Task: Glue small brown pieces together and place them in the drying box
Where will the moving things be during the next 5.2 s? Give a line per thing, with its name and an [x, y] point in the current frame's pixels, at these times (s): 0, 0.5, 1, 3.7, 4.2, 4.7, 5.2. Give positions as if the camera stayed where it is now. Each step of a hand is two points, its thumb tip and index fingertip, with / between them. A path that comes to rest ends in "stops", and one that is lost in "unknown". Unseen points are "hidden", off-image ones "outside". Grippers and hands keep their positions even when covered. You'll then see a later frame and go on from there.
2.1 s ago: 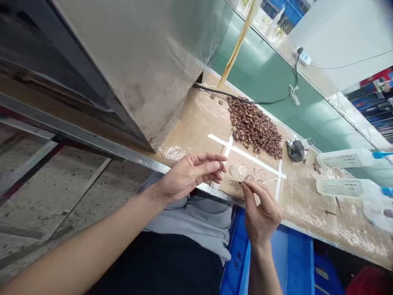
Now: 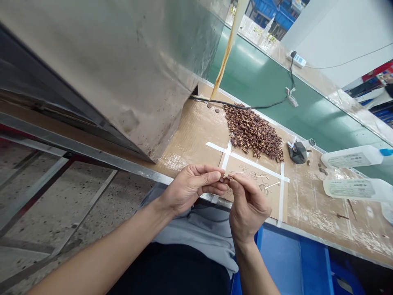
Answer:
right hand: [231, 182]/[233, 179] [232, 182]/[232, 178] [233, 182]/[233, 178] [251, 209]/[252, 210] [251, 210]/[252, 213] [251, 211]/[252, 214] [251, 212]/[252, 217]

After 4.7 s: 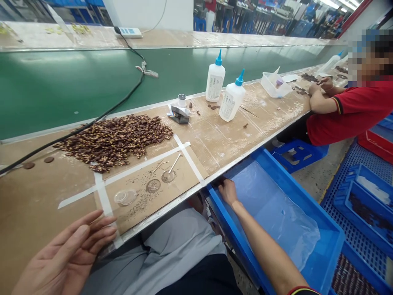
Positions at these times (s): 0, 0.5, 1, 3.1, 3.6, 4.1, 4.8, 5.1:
small brown oval base: hidden hidden hidden hidden hidden outside [15, 275] [16, 277]
left hand: [98, 227]/[99, 215] [91, 231]/[96, 219] [89, 231]/[97, 218] unknown

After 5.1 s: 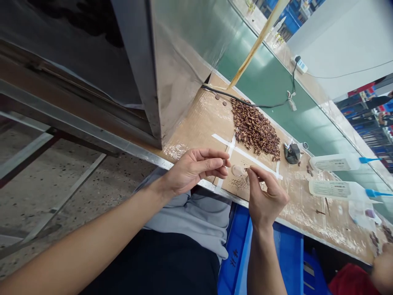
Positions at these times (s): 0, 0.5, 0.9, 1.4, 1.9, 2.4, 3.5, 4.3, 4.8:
small brown oval base: [225, 162] [224, 163] [224, 162] [225, 162] [229, 165] [256, 186] [257, 191] [225, 165] [230, 167]
small brown and gold figurine piece: [246, 169] [245, 169] [248, 171] [234, 181] [267, 181] [297, 189] [294, 193] [243, 185] [259, 186]
left hand: [225, 164]/[229, 159] [224, 164]/[230, 160] [225, 163]/[229, 158] [226, 163]/[229, 158] [230, 166]/[230, 162] [259, 187]/[257, 183] [261, 193]/[258, 187] [225, 168]/[227, 161] [231, 168]/[231, 163]
right hand: [253, 170]/[251, 168] [252, 170]/[251, 168] [258, 173]/[258, 171] [241, 184]/[238, 181] [275, 181]/[276, 180] [307, 186]/[292, 180] [304, 191]/[297, 185] [245, 188]/[243, 184] [266, 188]/[269, 183]

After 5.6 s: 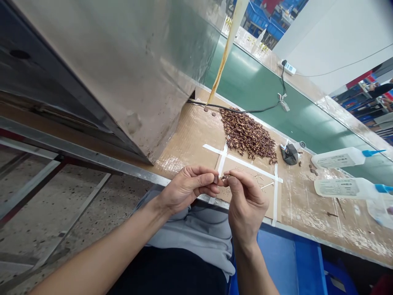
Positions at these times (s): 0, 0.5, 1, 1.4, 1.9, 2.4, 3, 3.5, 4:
small brown oval base: [216, 179] [215, 178] [215, 178] [215, 177] [215, 177] [217, 177] [221, 178] [293, 201] [288, 204]
small brown and gold figurine piece: [224, 177] [221, 177] [221, 177] [222, 176] [221, 177] [222, 177] [224, 177] [297, 202] [291, 205]
left hand: [216, 178]/[217, 176] [216, 177]/[218, 176] [215, 177]/[217, 175] [215, 176]/[217, 175] [215, 174]/[217, 174] [217, 175]/[219, 174] [223, 175]/[225, 176] [223, 171]/[226, 174] [224, 175]/[224, 174]
right hand: [230, 179]/[231, 173] [228, 178]/[228, 173] [228, 178]/[226, 176] [228, 178]/[227, 175] [228, 179]/[226, 176] [227, 180]/[226, 177] [230, 182]/[227, 178] [301, 205]/[298, 201] [295, 209]/[292, 204]

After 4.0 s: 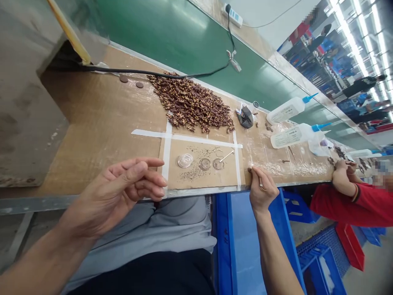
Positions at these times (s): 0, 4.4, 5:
right hand: [255, 171]/[252, 168] [236, 142]/[231, 137] [244, 146]/[239, 142]

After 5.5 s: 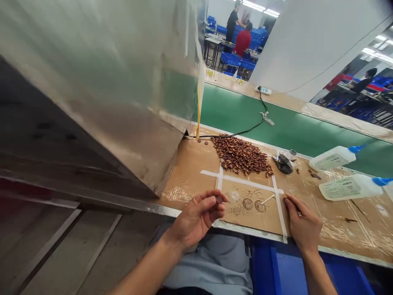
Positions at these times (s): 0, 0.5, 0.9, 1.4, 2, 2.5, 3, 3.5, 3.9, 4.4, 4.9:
small brown and gold figurine piece: hidden [288, 197] [243, 195] [236, 195] [239, 193] [234, 191] [235, 190] [234, 195] [226, 196] [221, 197] [221, 199]
right hand: [288, 199]/[286, 195] [290, 200]/[292, 196] [248, 196]/[246, 194] [242, 196]/[239, 193] [244, 195]/[243, 191] [241, 192]/[236, 190] [241, 192]/[236, 189] [239, 197]/[239, 194] [230, 198]/[229, 194] [226, 198]/[225, 196] [225, 199]/[224, 196]

